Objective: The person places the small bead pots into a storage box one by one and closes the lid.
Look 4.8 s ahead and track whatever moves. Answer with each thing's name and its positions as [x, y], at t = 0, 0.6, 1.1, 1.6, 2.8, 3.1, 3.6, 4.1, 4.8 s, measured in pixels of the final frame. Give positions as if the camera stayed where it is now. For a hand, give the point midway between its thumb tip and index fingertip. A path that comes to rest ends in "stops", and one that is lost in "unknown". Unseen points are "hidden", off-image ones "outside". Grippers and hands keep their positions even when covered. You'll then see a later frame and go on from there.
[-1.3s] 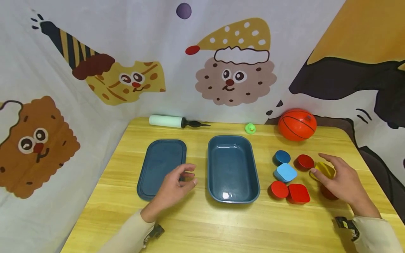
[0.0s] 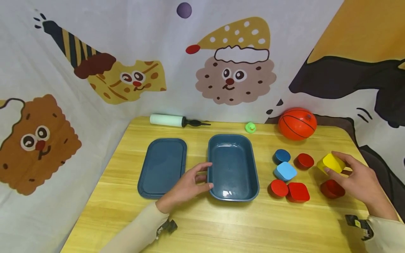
yellow square bead pot: [331, 164] [291, 157] [260, 157] [239, 166] [220, 187] stops
right hand: [331, 160] [291, 156] [260, 157] [236, 165] [216, 188] [216, 186] [230, 174] [262, 164] [310, 160]

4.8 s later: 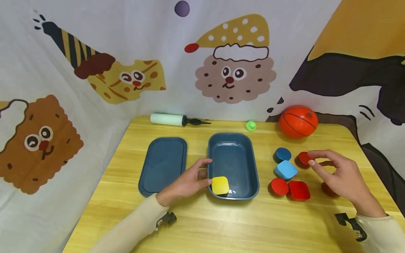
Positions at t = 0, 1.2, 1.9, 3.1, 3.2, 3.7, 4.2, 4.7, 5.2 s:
red round bead pot: [329, 189] [334, 187] [335, 185] [280, 153] [275, 154] [252, 162] [240, 177] [236, 186] [236, 186]
right hand: [311, 159] [330, 186] [334, 182] [280, 154] [274, 155] [249, 164] [236, 178] [234, 190] [235, 182]

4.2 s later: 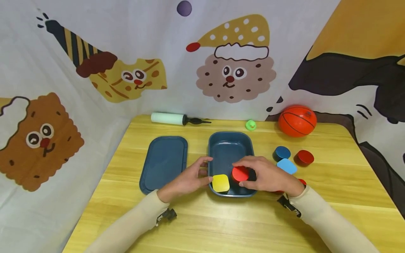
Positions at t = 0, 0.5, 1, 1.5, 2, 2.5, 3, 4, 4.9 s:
red round bead pot: [240, 174] [237, 184] stops
red round bead pot: [304, 158] [304, 158] [304, 158] [304, 158] [304, 158] [304, 158] [304, 158] [305, 156] [286, 146]
right hand: [237, 176] [235, 187] [235, 180] [253, 166] [276, 153] [294, 146] [300, 149] [300, 155] [281, 145]

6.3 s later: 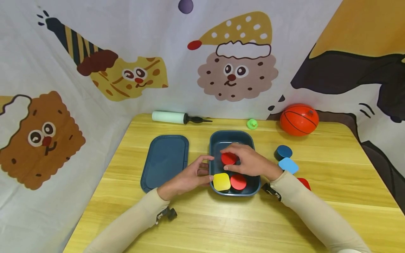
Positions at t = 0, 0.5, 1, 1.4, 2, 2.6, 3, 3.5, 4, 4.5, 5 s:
red round bead pot: [229, 159] [224, 163] stops
red square bead pot: [304, 183] [304, 183] [304, 183] [304, 183] [304, 183] [304, 183] [304, 183] [304, 183] [300, 186] [301, 179] [290, 163]
right hand: [224, 161] [218, 166] [218, 165] [227, 157] [252, 152] [287, 158] [298, 168] [304, 178] [300, 188] [303, 180] [293, 165]

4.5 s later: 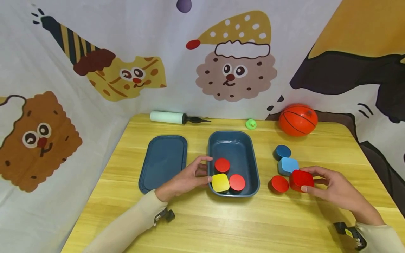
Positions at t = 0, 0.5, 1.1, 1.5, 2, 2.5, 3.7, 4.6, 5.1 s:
red square bead pot: [301, 181] [290, 165] [259, 153] [245, 156] [237, 164] [233, 167] stops
right hand: [302, 180] [292, 165] [259, 152] [243, 156] [236, 165] [233, 169] [273, 153] [291, 178] [283, 186]

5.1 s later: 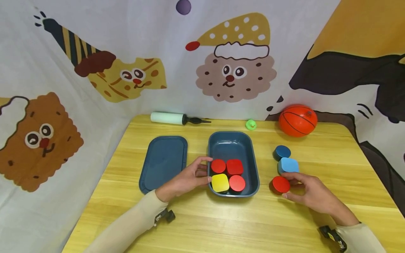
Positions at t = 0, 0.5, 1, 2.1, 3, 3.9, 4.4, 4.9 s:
red round bead pot: [280, 186] [280, 185] [279, 172] [237, 148] [220, 152] stops
right hand: [283, 187] [282, 187] [281, 173] [238, 149] [220, 152] [222, 151] [238, 148] [266, 144]

